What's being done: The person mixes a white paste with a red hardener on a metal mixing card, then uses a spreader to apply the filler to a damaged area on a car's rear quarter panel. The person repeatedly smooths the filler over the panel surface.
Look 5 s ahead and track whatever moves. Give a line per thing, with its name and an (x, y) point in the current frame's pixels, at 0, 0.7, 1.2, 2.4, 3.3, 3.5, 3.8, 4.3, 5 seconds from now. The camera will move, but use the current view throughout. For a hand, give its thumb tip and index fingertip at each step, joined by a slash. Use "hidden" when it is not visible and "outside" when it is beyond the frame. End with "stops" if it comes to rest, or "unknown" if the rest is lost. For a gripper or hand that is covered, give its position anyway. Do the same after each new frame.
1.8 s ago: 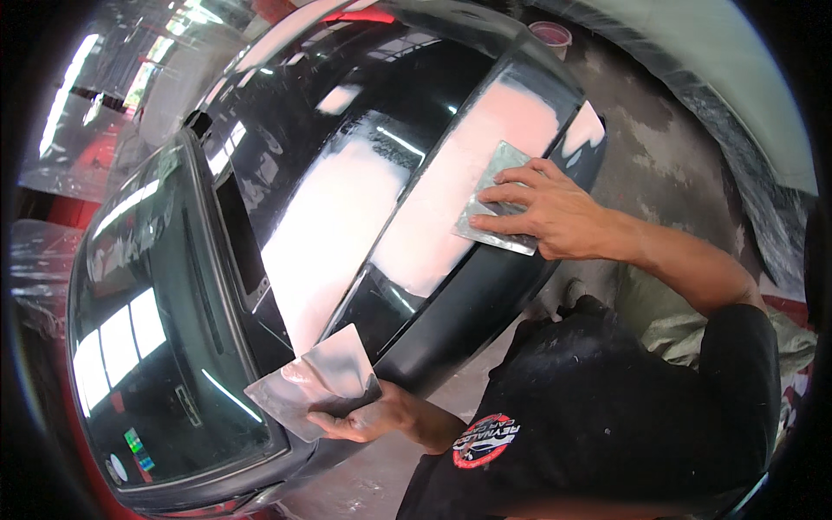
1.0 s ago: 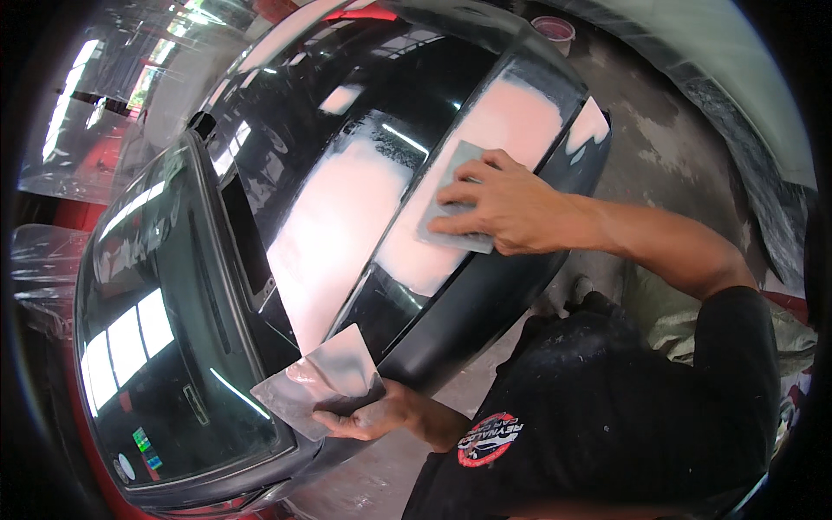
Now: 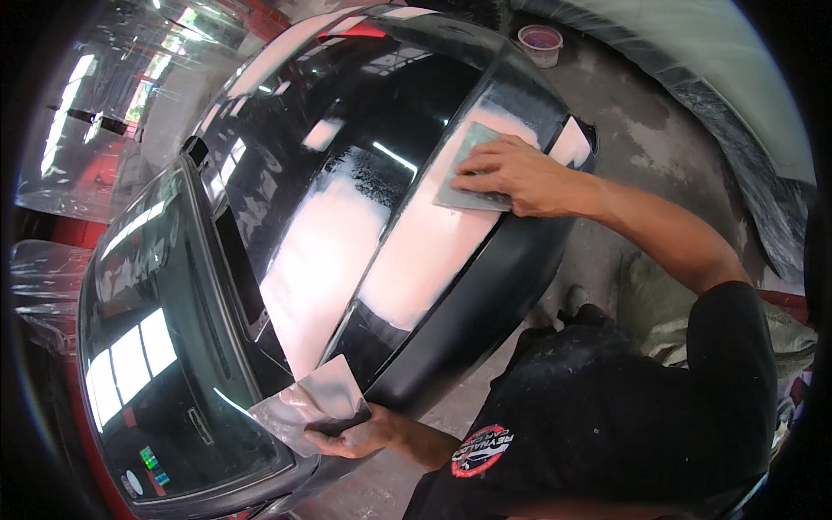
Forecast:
metal mixing card with a blob of pink filler: (311, 406) (364, 314) (300, 430) (319, 408) (312, 408) stops
flat metal filler spreader: (476, 170) (448, 288) (500, 175) (474, 163) (514, 160) (474, 164) (437, 197) (496, 232) (458, 161)
left hand: (322, 418)/(301, 423) (363, 348)/(339, 319) (315, 429)/(302, 445) (337, 401)/(313, 430) (309, 437)/(299, 429) (312, 436)/(301, 429) (320, 431)/(303, 435) (308, 434)/(302, 431) (309, 435)/(301, 432)
right hand: (510, 191)/(457, 185) (488, 317)/(424, 325) (536, 203)/(477, 185) (522, 175)/(458, 167) (548, 179)/(491, 165) (518, 182)/(457, 171) (467, 221)/(417, 212) (527, 259)/(480, 260) (486, 181)/(441, 173)

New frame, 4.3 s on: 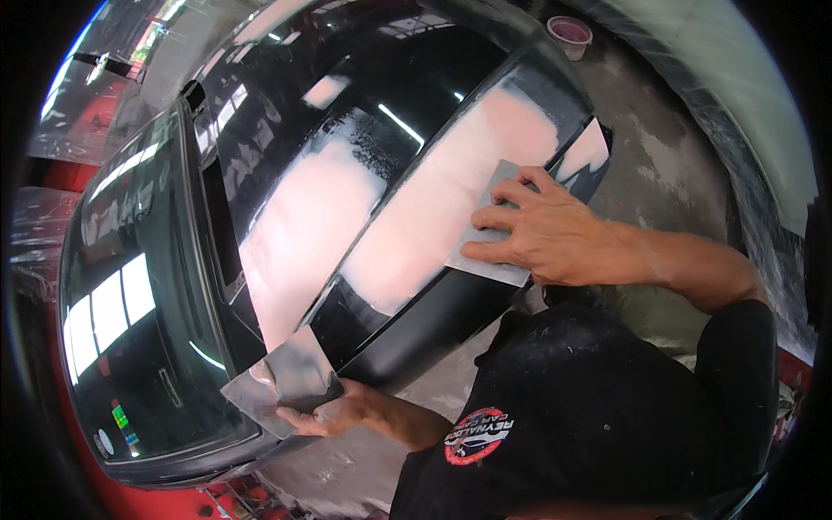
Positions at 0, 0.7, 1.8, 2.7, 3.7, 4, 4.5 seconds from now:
flat metal filler spreader: (498, 225) (469, 140) (455, 160) (490, 128) (495, 114) (554, 157) (479, 131)
left hand: (276, 409)/(270, 403) (278, 411)/(270, 405) (281, 409)/(275, 405) (295, 384)/(272, 410) (283, 416)/(274, 413) (284, 413)/(274, 410) (296, 386)/(275, 409)
right hand: (526, 259)/(477, 252) (495, 167)/(449, 151) (483, 187)/(434, 174) (525, 151)/(475, 125) (529, 133)/(481, 115) (578, 184)/(533, 157) (514, 155)/(463, 130)

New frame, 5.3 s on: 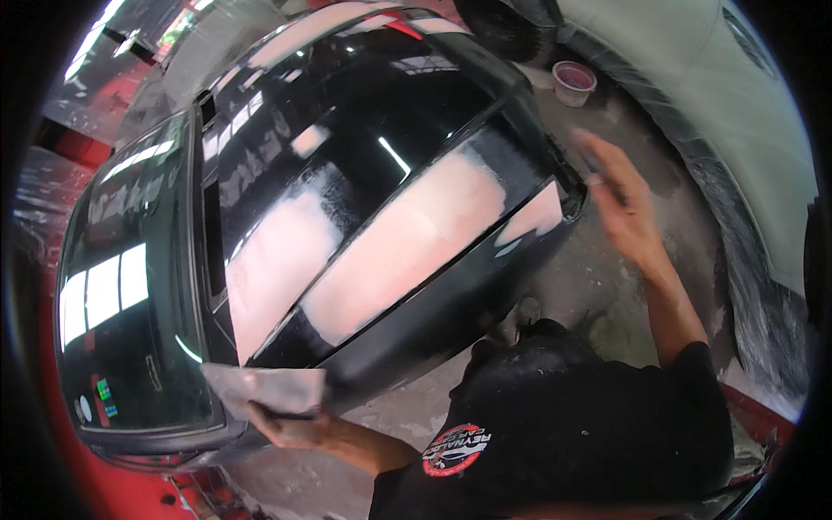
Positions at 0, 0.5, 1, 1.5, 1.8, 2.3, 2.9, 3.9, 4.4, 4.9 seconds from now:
metal mixing card with a blob of pink filler: (266, 391) (569, 265) (615, 148) (625, 91) (598, 26) outside outside outside outside (459, 13)
flat metal filler spreader: (598, 166) (658, 229) (696, 165) (656, 100) (613, 39) outside outside (461, 11) (401, 3) (448, 26)
left hand: (251, 407)/(239, 390) (551, 249)/(551, 227) (602, 140)/(593, 132) (608, 81)/(601, 75) (594, 27)/(583, 20) outside outside outside/(475, 2) outside (471, 4)/(472, 16)
right hand: (592, 191)/(584, 148) (665, 225)/(659, 214) (700, 161)/(695, 155) (664, 116)/(646, 97) (626, 55)/(606, 33) outside outside (340, 51)/(316, 65) (364, 19)/(347, 27) (307, 71)/(281, 84)

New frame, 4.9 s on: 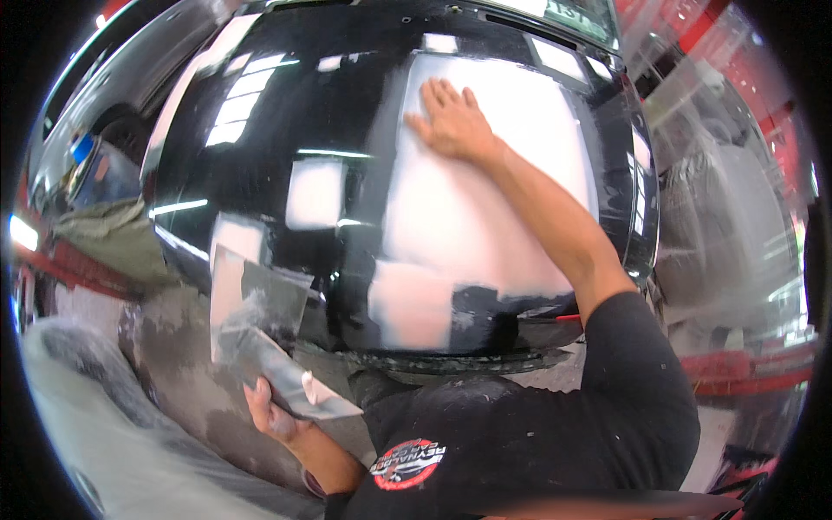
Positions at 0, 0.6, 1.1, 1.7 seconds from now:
metal mixing card with a blob of pink filler: (293, 380) (223, 305) (222, 298) (248, 257)
flat metal filler spreader: (257, 308) (243, 227) (232, 227) (294, 186)
left hand: (256, 387)/(246, 357) (191, 278)/(204, 251) (193, 281)/(205, 254) (223, 232)/(246, 206)
right hand: (416, 117)/(433, 84) (446, 240)/(477, 203) (438, 128)/(463, 101) (441, 248)/(476, 212)

